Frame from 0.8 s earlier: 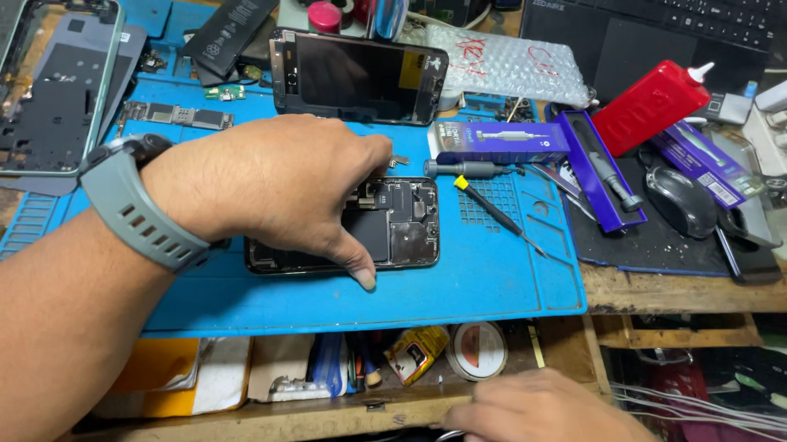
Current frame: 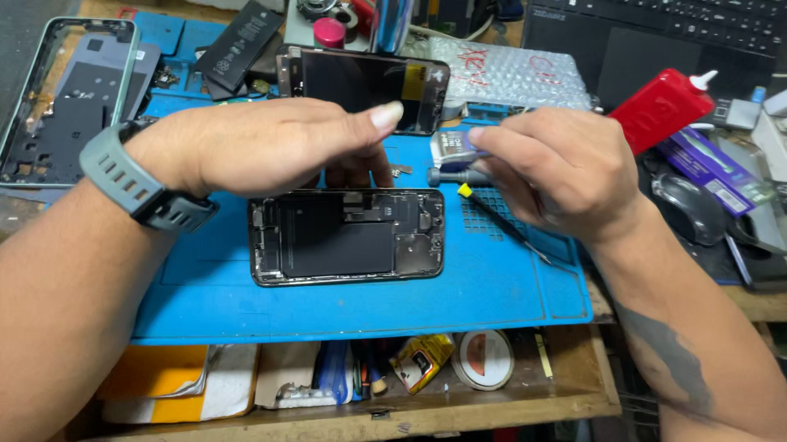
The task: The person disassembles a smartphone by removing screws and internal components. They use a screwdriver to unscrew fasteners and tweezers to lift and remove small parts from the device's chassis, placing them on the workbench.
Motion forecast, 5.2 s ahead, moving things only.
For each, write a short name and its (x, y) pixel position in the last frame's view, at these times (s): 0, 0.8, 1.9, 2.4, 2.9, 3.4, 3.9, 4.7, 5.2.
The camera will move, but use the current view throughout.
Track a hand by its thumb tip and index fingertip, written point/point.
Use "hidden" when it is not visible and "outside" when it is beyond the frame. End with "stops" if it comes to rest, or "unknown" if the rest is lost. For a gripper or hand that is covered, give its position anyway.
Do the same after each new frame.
curved metal tweezers: (462, 156) (456, 173) (424, 183) (422, 192) stops
left hand: (396, 117)/(387, 183) (351, 36)/(404, 152) (349, 200)/(393, 177) (355, 201)/(391, 180) (353, 197)/(396, 180) (351, 195)/(391, 181) (349, 201)/(395, 180) (358, 205)/(392, 181) (356, 200)/(384, 185)
right hand: (480, 148)/(481, 129) (469, 168)/(477, 154) (450, 179)/(447, 167) (446, 186)/(447, 175) (448, 189)/(445, 182) (448, 187)/(447, 181) (441, 188)/(445, 178) (437, 192)/(440, 180) (433, 187)/(436, 173)

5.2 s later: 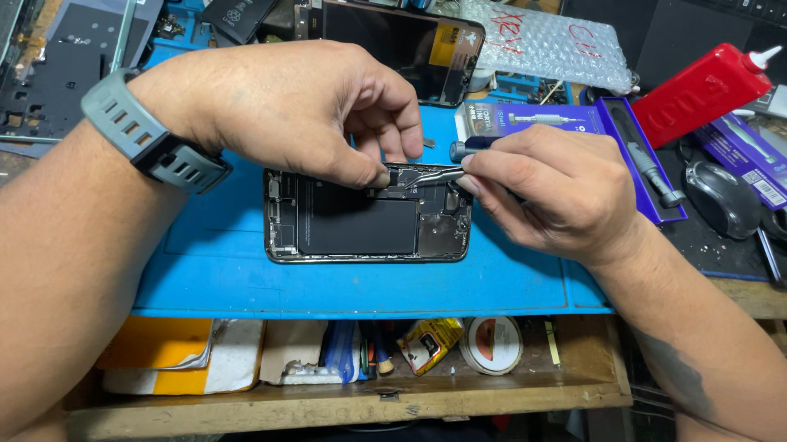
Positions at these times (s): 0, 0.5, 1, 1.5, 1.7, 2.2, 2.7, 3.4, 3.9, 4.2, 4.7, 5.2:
opened black smartphone chassis: (368, 214) (369, 214) (370, 215) (369, 216) (368, 217) (369, 215) (369, 217) (370, 221) (370, 227) (369, 232) (367, 230) (382, 241)
curved metal tweezers: (445, 176) (444, 176) (444, 176) (444, 175) (443, 175) (444, 177) (491, 192) (412, 255) (457, 112) (444, 118) (441, 129) (529, 92)
left hand: (378, 185)/(408, 170) (381, 181)/(411, 164) (380, 181)/(410, 166) (381, 182)/(408, 167) (381, 180)/(408, 167) (383, 179)/(410, 168) (377, 172)/(407, 164) (362, 185)/(384, 169) (365, 227)/(382, 182) (347, 260)/(346, 206) (330, 158)/(324, 139) (400, 308)/(395, 189)
right hand: (461, 173)/(467, 159) (460, 172)/(469, 161) (462, 176)/(470, 164) (458, 176)/(467, 167) (459, 178)/(465, 166) (462, 178)/(469, 166) (454, 192)/(477, 148) (406, 212)/(427, 200) (458, 115)/(451, 100) (438, 133)/(436, 119) (436, 136)/(428, 125) (553, 86)/(559, 78)

